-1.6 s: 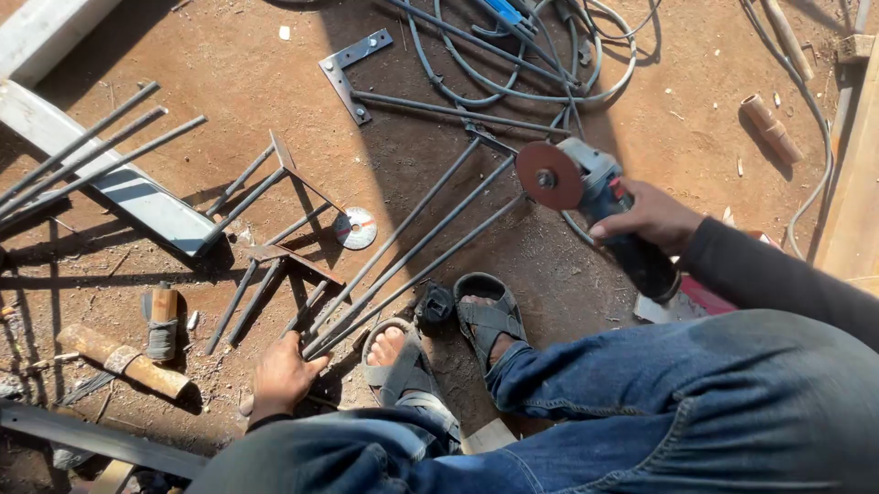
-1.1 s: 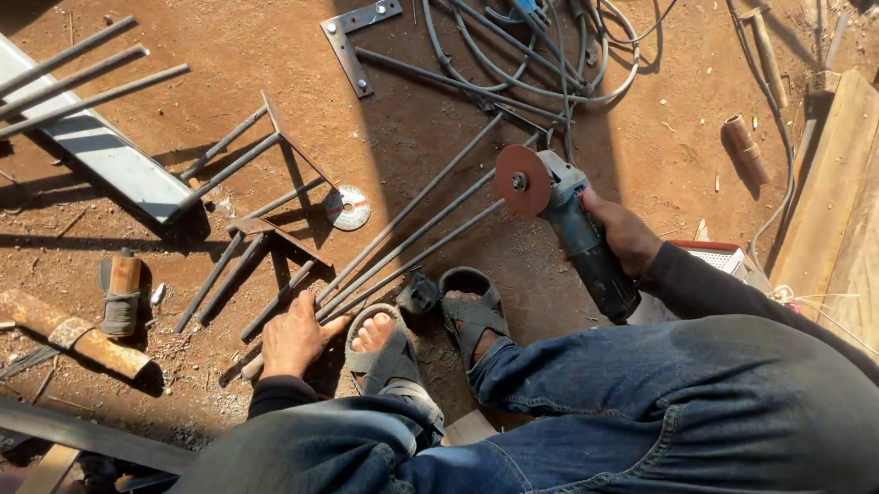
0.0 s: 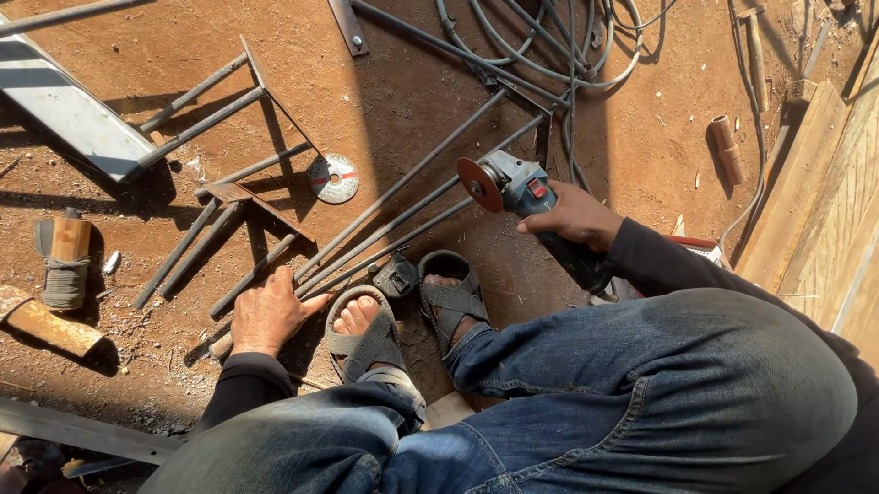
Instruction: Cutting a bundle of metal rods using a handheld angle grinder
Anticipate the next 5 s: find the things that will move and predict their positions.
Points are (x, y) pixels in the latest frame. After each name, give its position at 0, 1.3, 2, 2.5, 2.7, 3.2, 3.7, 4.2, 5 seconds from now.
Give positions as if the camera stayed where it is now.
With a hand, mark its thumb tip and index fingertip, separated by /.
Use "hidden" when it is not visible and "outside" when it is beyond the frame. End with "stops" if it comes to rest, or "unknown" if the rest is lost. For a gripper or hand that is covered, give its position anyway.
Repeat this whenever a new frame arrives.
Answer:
blue angle grinder with red disc: (536, 206) (531, 187) stops
left hand: (327, 298)/(285, 287) (329, 291)/(289, 277) (330, 289)/(289, 274) stops
right hand: (523, 226)/(537, 205) (507, 224)/(527, 206) stops

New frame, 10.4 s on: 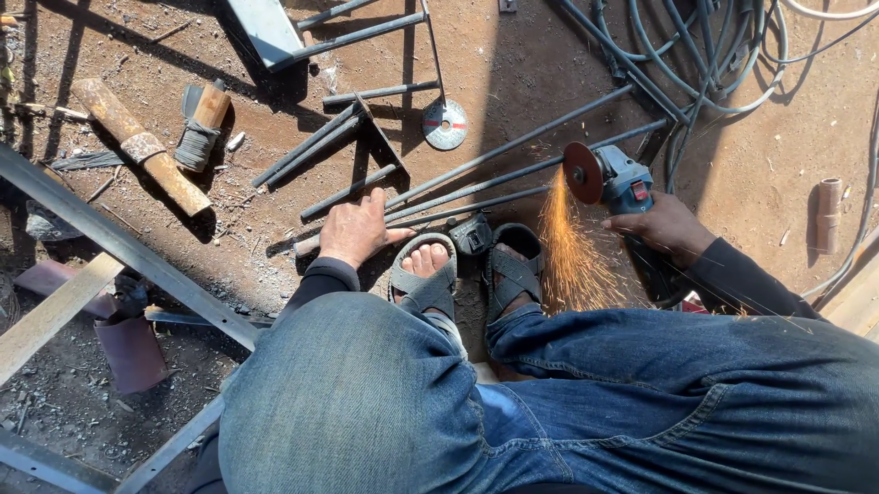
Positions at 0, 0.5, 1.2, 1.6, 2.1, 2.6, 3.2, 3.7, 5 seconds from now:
blue angle grinder with red disc: (629, 198) (630, 197) (658, 215) (632, 236) (622, 243) (622, 240) (621, 235) (623, 234) (628, 204)
bundle of long metal rods: (489, 184) (487, 184) (484, 177) (500, 202) (502, 203) (503, 199) (505, 197) (506, 196) (503, 190)
left hand: (407, 236)/(375, 210) (410, 234)/(375, 211) (366, 246)/(346, 232) (375, 282)/(363, 270) (382, 284)/(365, 273) (385, 277)/(366, 269) stops
right hand: (597, 229)/(619, 219) (601, 230)/(619, 220) (627, 242)/(640, 225) (616, 265)/(630, 251) (604, 269)/(620, 255) (600, 270)/(618, 255) (599, 265)/(617, 252) (595, 264)/(614, 250) (595, 231)/(616, 217)

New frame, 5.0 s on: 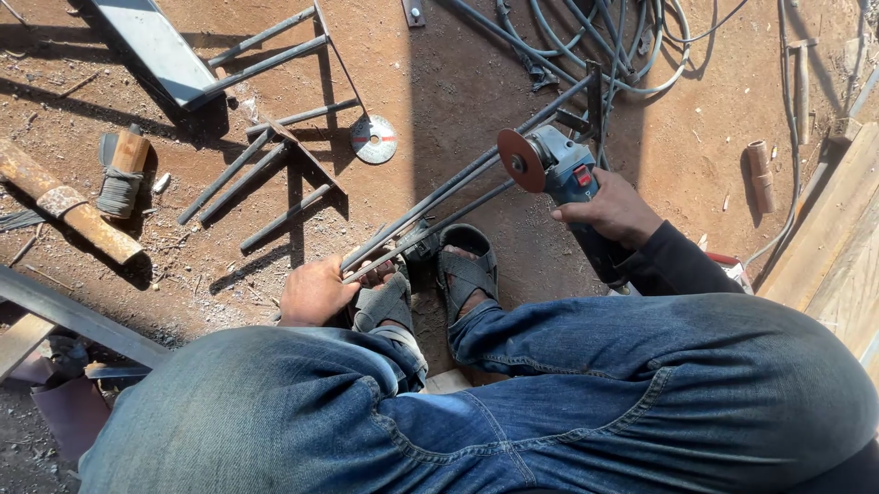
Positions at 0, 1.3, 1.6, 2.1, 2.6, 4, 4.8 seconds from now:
blue angle grinder with red disc: (573, 187) (563, 185) (563, 181) (562, 180) (778, 136) (572, 194) (575, 202)
bundle of long metal rods: (457, 191) (451, 196) (450, 197) (448, 193) (450, 187) (440, 196) (452, 201)
left hand: (360, 289)/(342, 285) (345, 292)/(331, 288) (346, 291)/(330, 288) (344, 287)/(335, 281) (332, 277)/(312, 280) (336, 292)/(333, 276) (334, 281)/(330, 268)
right hand: (546, 217)/(565, 201) (547, 214)/(560, 195) (544, 212)/(558, 192) (546, 212)/(560, 193) (736, 170)/(754, 142) (560, 217)/(575, 202) (563, 230)/(578, 213)

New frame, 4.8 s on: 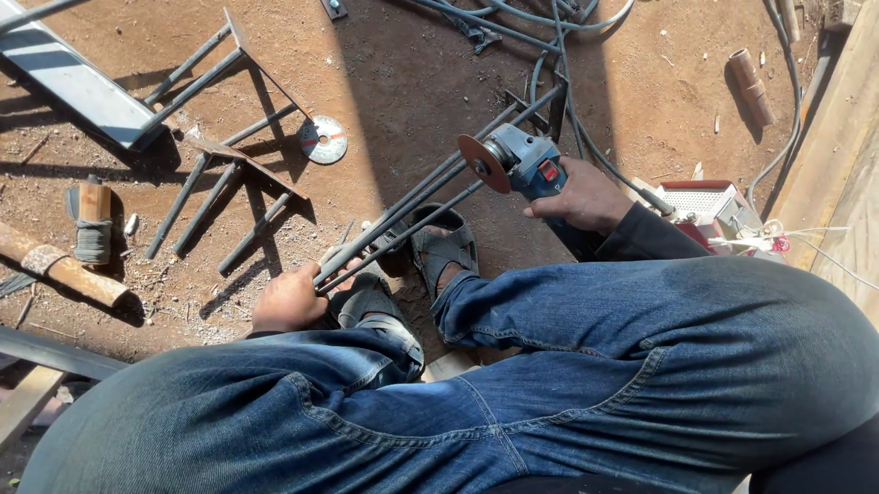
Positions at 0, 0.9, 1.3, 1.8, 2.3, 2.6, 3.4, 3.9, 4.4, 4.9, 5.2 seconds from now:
blue angle grinder with red disc: (540, 178) (545, 183) (540, 184) (541, 183) (539, 178) (542, 176) (546, 168) (546, 170) (546, 169) (575, 143) (586, 124)
bundle of long metal rods: (426, 196) (424, 198) (420, 191) (422, 191) (424, 194) (424, 194) (429, 184) (429, 185) (427, 184) (417, 196) (408, 206)
left hand: (321, 299)/(316, 287) (319, 298)/(314, 280) (319, 299)/(313, 283) (322, 296)/(313, 279) (320, 298)/(312, 278) (326, 298)/(315, 280) (335, 335)/(322, 322) (341, 344)/(324, 335) (351, 307)/(330, 302) (336, 291)/(327, 283) (291, 245)/(296, 244)
right hand: (532, 211)/(546, 189) (538, 216)/(549, 194) (531, 217)/(545, 194) (530, 215)/(543, 194) (525, 211)/(540, 190) (530, 208)/(543, 187) (530, 203)/(545, 182) (530, 199)/(542, 180) (534, 196)/(548, 180) (547, 161)/(559, 147) (559, 139)/(567, 137)

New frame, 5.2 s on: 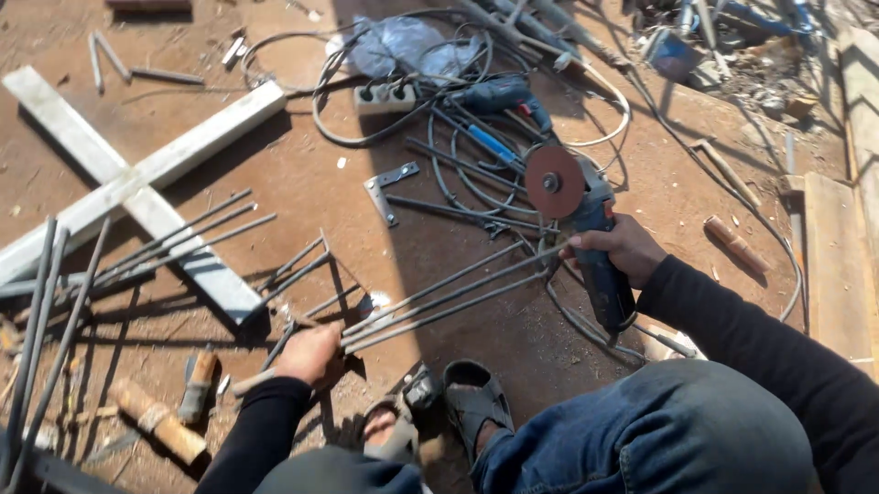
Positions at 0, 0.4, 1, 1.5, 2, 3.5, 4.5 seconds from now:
blue angle grinder with red disc: (591, 226) (582, 228) (573, 236) (564, 241) (564, 238) stops
bundle of long metal rods: (433, 299) (426, 292) (425, 254) (432, 249) stops
left hand: (326, 344)/(330, 343) (315, 345)/(316, 340) (309, 319)/(305, 317) (324, 318)/(332, 294) (336, 327)/(338, 297) (337, 311)/(338, 305) (337, 312)/(336, 305)
right hand: (569, 241)/(575, 238) (563, 246)/(571, 236) (563, 265)/(575, 249) (553, 268)/(566, 255) (550, 269)/(564, 256) stops

